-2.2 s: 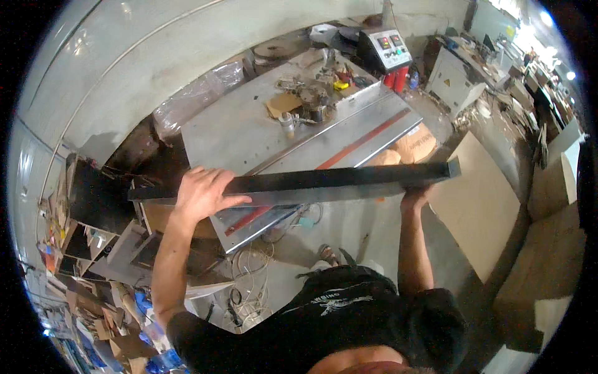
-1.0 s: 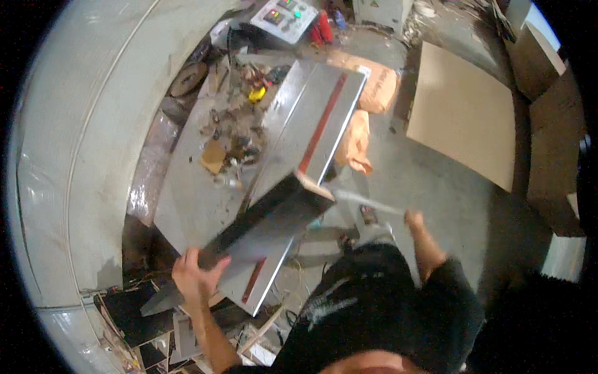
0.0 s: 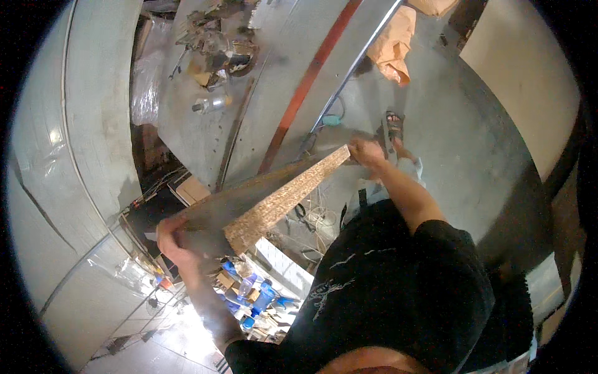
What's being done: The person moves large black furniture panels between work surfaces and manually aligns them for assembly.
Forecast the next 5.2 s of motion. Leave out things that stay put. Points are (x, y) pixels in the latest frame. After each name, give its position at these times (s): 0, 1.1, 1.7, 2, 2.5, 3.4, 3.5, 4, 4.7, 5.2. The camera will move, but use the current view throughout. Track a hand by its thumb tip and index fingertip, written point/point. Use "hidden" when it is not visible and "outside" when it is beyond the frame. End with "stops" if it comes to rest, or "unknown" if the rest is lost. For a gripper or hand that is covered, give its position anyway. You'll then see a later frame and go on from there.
large black furniture panel: (245, 208) (192, 242) (207, 181) (190, 179) (201, 239) (195, 236) (200, 238) (182, 233) (168, 231) (168, 252)
long black edge banding strip: hidden hidden hidden hidden hidden (171, 217) (167, 221) (181, 169) (125, 261) (203, 126)
left hand: (189, 224)/(177, 222) (271, 206)/(285, 196) (280, 173)/(307, 150) (264, 197)/(281, 168) (210, 301)/(208, 277) (195, 236)/(177, 226) (186, 237)/(170, 231) (144, 238)/(142, 225) (156, 254)/(159, 228) (120, 246)/(119, 219)
right hand: (350, 149)/(354, 144) (200, 243)/(180, 229) (175, 270)/(163, 248) (185, 323)/(152, 252) (307, 186)/(290, 65) (184, 272)/(144, 259) (191, 231)/(167, 203) (193, 219)/(172, 203) (172, 230)/(143, 217) (143, 243)/(146, 238)

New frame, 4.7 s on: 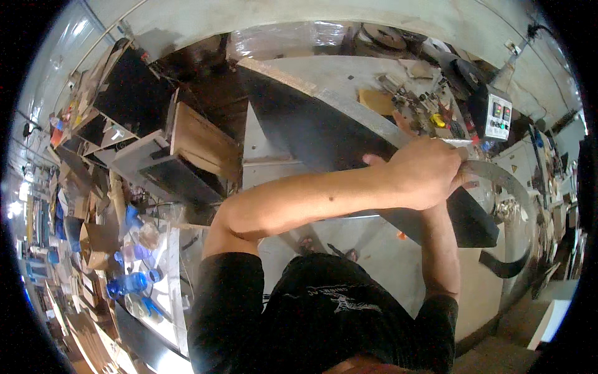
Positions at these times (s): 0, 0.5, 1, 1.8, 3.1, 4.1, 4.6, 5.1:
large black furniture panel: (346, 140) (361, 157) (375, 176) (395, 180) (334, 141) (402, 177) (426, 186) (436, 192)
long black edge banding strip: (519, 192) (439, 159) (501, 219) (397, 262) (222, 178) hidden hidden hidden
black edge banding strip: hidden hidden hidden (442, 177) hidden (423, 171) (458, 207) (466, 191)
left hand: (466, 177)/(453, 166) (320, 51)/(329, 51) (301, 68)/(297, 81) (342, 77)/(325, 89) (410, 110)/(397, 104) (400, 136)/(382, 109) (424, 163)/(412, 149) (452, 157)/(450, 147)
right hand: (372, 153)/(390, 115) (358, 110)/(366, 116) (517, 226)/(516, 226) (406, 259)/(402, 258) (289, 244)/(288, 241) (412, 229)/(402, 225) (501, 236)/(496, 213) (461, 207)/(473, 188)

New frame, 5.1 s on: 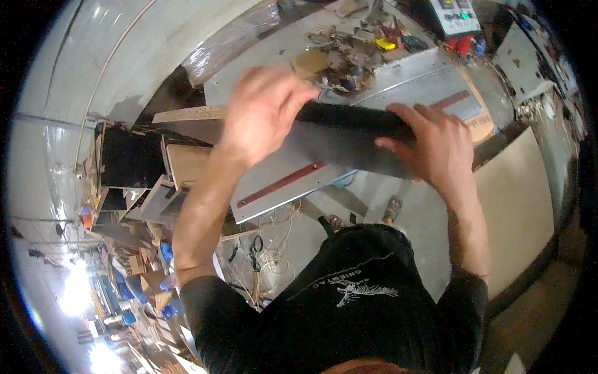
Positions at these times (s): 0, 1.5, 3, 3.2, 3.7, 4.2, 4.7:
large black furniture panel: (318, 140) (316, 138) (296, 130) (284, 124) (278, 130) stops
black edge banding strip: (374, 118) (426, 134) (388, 137) (371, 121) (366, 121) (368, 111) (367, 109)
square brown cardboard piece: (310, 64) (310, 64) (310, 64) (312, 63) (280, 31) (283, 46) (278, 45)
left hand: (308, 92)/(302, 83) (298, 130)/(274, 128) (307, 65)/(304, 65) (299, 66)/(298, 66) (266, 34)/(267, 37) (271, 57)/(266, 57) (265, 62)/(274, 61)
right hand: (390, 139)/(399, 107) (334, 152)/(349, 116) (349, 160)/(362, 126) (330, 138)/(365, 121) (329, 129)/(368, 123) (328, 118)/(370, 122) (335, 114)/(367, 121)

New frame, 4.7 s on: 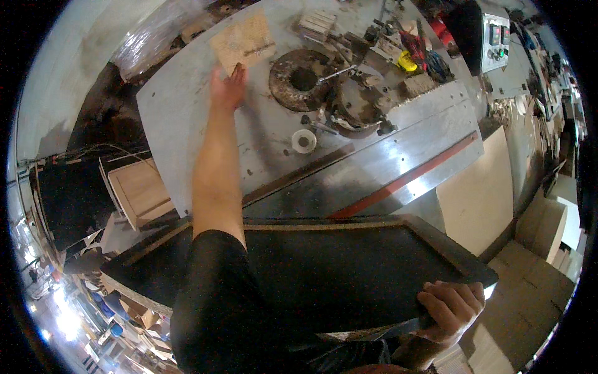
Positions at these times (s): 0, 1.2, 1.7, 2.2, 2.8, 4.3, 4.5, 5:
large black furniture panel: (308, 276) (346, 322) (364, 315) (381, 307) (320, 316) (306, 321) stops
black edge banding strip: (439, 313) (427, 291) (468, 261) (459, 246) (421, 285) (419, 312) (417, 307) (413, 315)
square brown cardboard piece: (243, 43) (246, 73) stops
left hand: (220, 67)/(233, 64) (357, 333)/(348, 313) (361, 310)/(334, 308) outside (287, 332)/(282, 333) (332, 307)/(313, 302) (331, 305)/(310, 299) (332, 307)/(317, 299)
right hand: (410, 323)/(426, 295) (396, 294)/(431, 265) (387, 309)/(415, 274) (377, 315)/(402, 277) (398, 301)/(427, 274) (367, 322)/(388, 308) (356, 320)/(374, 304) (374, 316)/(387, 315)

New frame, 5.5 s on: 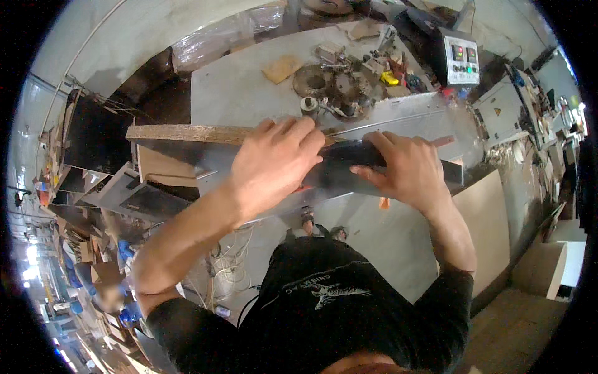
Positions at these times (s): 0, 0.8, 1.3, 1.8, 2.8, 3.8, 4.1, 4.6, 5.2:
large black furniture panel: (304, 164) (328, 175) (322, 171) (331, 167) (330, 169) (381, 175) (386, 176) (378, 179) (384, 173)
black edge banding strip: (383, 154) (438, 176) (439, 170) (437, 167) (482, 169) (468, 182) (462, 195) (404, 215) (381, 283)
left hand: (313, 163)/(309, 146) (319, 175)/(310, 168) (325, 157)/(305, 156) (342, 169)/(318, 169) (340, 170)/(314, 138) (412, 194)/(404, 160) (409, 199)/(404, 171) (375, 188)/(377, 158) (388, 189)/(388, 157)
right hand: (360, 171)/(375, 143) (355, 180)/(370, 155) (351, 175)/(367, 150) (348, 171)/(361, 147) (455, 187)/(451, 182) (499, 166)/(482, 185) (508, 189)/(491, 205) (427, 227)/(417, 206) (386, 262)/(375, 263)

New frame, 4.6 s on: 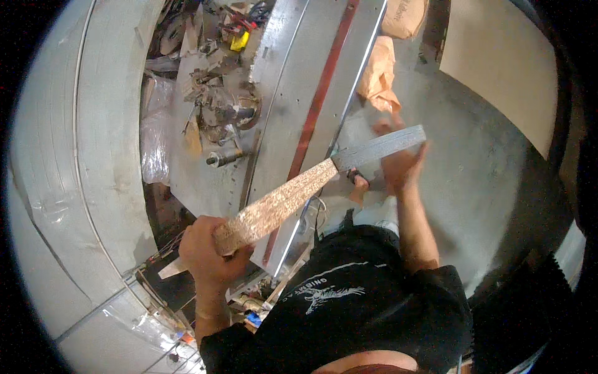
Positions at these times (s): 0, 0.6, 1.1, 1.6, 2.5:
large black furniture panel: (248, 229) (240, 227) (220, 245) (214, 257) (291, 255)
black edge banding strip: (380, 147) (450, 187) (409, 159) (326, 261) hidden
left hand: (255, 237)/(223, 222) (263, 228)/(227, 212) (237, 222)/(197, 209) (202, 251)/(178, 246) (291, 294)/(286, 287)
right hand: (419, 137)/(389, 120) (438, 166)/(430, 172) (427, 169)/(427, 162) (303, 258)/(300, 248) (383, 209)/(387, 207)

